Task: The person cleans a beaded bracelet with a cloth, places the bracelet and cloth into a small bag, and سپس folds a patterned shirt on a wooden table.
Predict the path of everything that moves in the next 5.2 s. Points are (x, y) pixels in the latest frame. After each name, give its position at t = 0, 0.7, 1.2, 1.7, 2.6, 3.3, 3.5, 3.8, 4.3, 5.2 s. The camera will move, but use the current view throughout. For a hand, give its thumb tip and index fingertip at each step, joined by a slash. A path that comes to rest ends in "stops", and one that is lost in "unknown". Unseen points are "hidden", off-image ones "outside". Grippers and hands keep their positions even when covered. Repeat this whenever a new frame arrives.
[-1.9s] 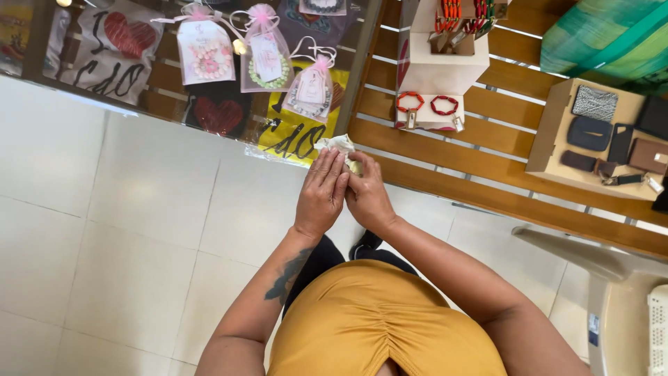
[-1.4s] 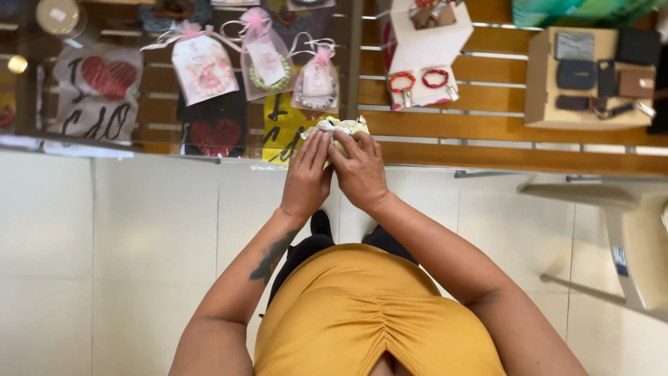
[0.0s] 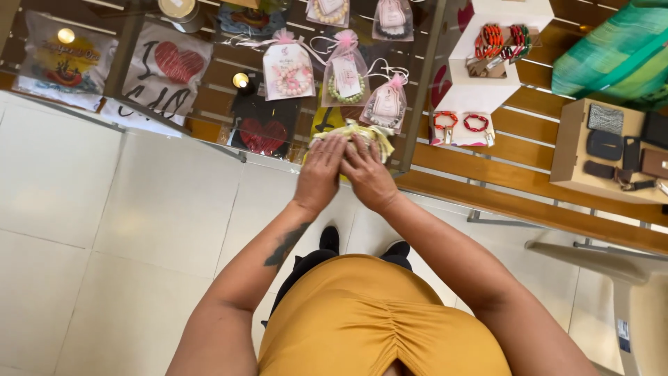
yellow patterned cloth: (353, 142) (313, 132) (346, 138) (393, 140) (421, 140) (419, 146) (418, 143) (412, 150) (410, 151) (415, 144)
left hand: (335, 164)/(342, 138) (298, 154)/(298, 130) (334, 162)/(337, 137) (370, 165)/(376, 138) (399, 160)/(417, 127) (395, 165)/(407, 137) (397, 164)/(408, 135) (395, 156)/(408, 133) (395, 150)/(408, 131) (403, 142)/(413, 125)
right hand: (353, 171)/(339, 151) (314, 158)/(297, 140) (348, 169)/(333, 149) (381, 174)/(370, 151) (409, 160)/(402, 141) (410, 162)/(411, 137) (409, 163)/(411, 139) (411, 158)/(412, 135) (411, 155)/(413, 134) (416, 148)/(417, 127)

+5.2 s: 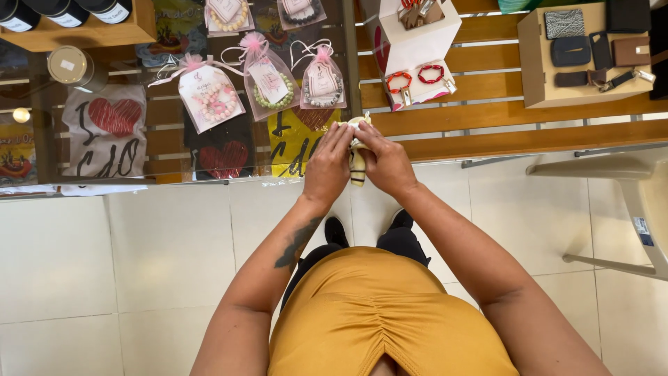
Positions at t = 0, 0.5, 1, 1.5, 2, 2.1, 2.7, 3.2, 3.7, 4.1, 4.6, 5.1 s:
yellow patterned cloth: (358, 146) (360, 180) (345, 149) (343, 140) (333, 165) (336, 166) (328, 178) (334, 171) (303, 154) (299, 145) (315, 151) (256, 151)
left hand: (345, 147)/(350, 128) (350, 187)/(357, 171) (319, 180)/(323, 152) (324, 174)/(323, 145) (324, 178)/(319, 151) (331, 174)/(327, 156) (324, 172)/(329, 154) (317, 184)/(281, 127) (299, 156)/(296, 136) (309, 156)/(300, 131) (318, 168)/(320, 143) (265, 171)/(254, 145)
right hand: (360, 149)/(354, 128) (370, 188)/(359, 168) (333, 187)/(330, 160) (333, 174)/(328, 148) (340, 155)/(341, 146) (339, 145)/(336, 140) (333, 166)/(329, 145) (333, 164)/(328, 160) (320, 156)/(315, 131) (316, 161)/(308, 132) (349, 170)/(327, 146) (283, 169)/(261, 144)

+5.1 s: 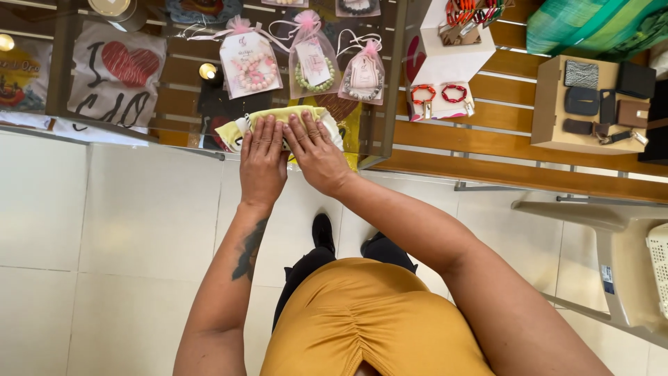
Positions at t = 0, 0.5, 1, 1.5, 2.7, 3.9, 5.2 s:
yellow patterned cloth: (280, 129) (334, 137) (332, 141) (280, 142) (454, 137) (483, 161) (604, 177)
left hand: (285, 152)/(280, 122) (343, 158)/(341, 130) (345, 165)/(343, 136) (285, 164)/(281, 137) (451, 151)/(466, 129) (478, 179)/(482, 160) (609, 198)/(613, 182)
right hand: (303, 153)/(286, 123) (363, 162)/(349, 135) (360, 166)/(349, 139) (303, 166)/(290, 138) (468, 156)/(468, 136) (485, 176)/(487, 161) (625, 194)/(619, 186)

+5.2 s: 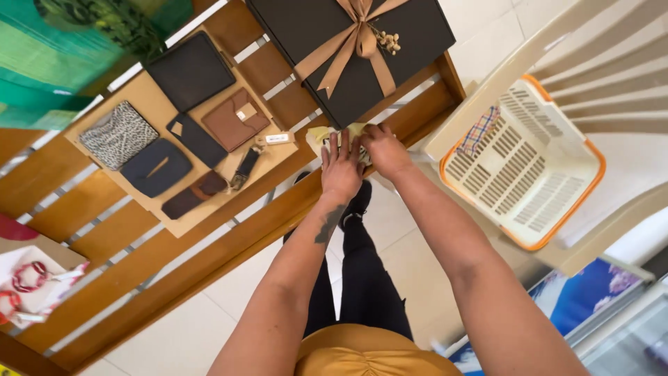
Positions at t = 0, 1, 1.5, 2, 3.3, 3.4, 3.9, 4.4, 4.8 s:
yellow patterned cloth: (339, 142) (394, 124) (393, 124) (397, 121) (380, 144) (391, 146) (429, 54) (435, 69) (456, 29)
left hand: (360, 166)/(356, 138) (405, 142)/(407, 121) (404, 146)/(404, 125) (399, 143)/(405, 123) (367, 164)/(370, 152) (380, 155)/(382, 145) (427, 90)/(436, 58) (419, 91)/(440, 56) (426, 79)/(425, 33)
right hand: (371, 153)/(363, 143) (422, 130)/(417, 121) (417, 133)/(415, 124) (419, 130)/(417, 122) (396, 150)/(380, 143) (410, 139)/(394, 134) (449, 64)/(437, 39) (445, 61)/(438, 48) (455, 2)/outside

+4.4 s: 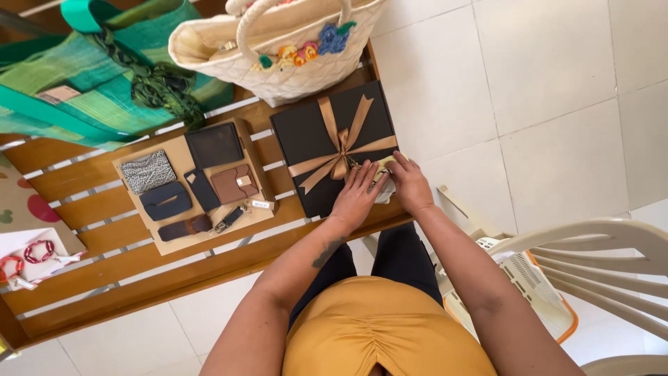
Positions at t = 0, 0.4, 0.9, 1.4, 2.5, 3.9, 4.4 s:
yellow patterned cloth: (382, 180) (399, 156) (431, 108) (426, 103) (437, 106) (370, 168) (303, 189)
left hand: (366, 194)/(386, 172) (375, 185)/(376, 153) (391, 180)/(382, 146) (387, 170)/(379, 148) (430, 119)/(417, 98) (351, 219)/(326, 239) (323, 212)/(316, 195)
right hand: (393, 174)/(387, 164) (401, 136)/(399, 118) (434, 113)/(439, 89) (419, 111)/(408, 86) (432, 109)/(423, 96) (376, 170)/(358, 154) (317, 201)/(288, 184)

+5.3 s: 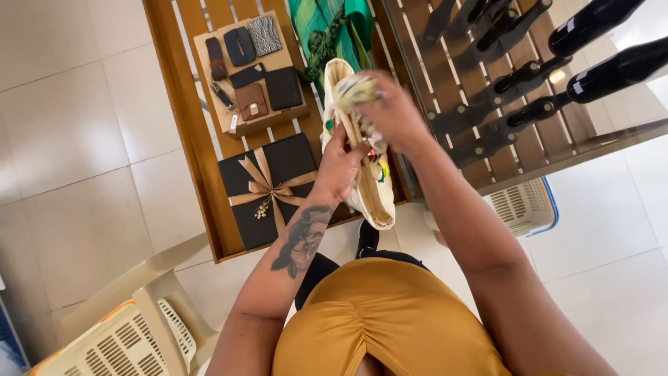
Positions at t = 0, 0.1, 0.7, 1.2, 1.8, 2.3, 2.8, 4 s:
yellow patterned cloth: (358, 94) (331, 120) (371, 112) (441, 117) (429, 174) (365, 172) (360, 166) (336, 126)
cream woven handbag with flowers: (359, 157) (361, 160) (375, 146) (384, 138) (360, 150) stops
left hand: (368, 145)/(361, 124) (359, 143)/(354, 124) (338, 114)/(356, 106) (373, 118)/(378, 106) (379, 145)/(343, 118) (344, 159)/(344, 133) (338, 155)/(338, 128) (316, 111)/(333, 102)
right hand: (363, 108)/(365, 75) (344, 131)/(321, 110) (386, 136)/(363, 116) (443, 122)/(438, 93) (430, 189)/(419, 159) (373, 174)/(365, 158) (374, 142)/(377, 126) (376, 122)/(371, 116)

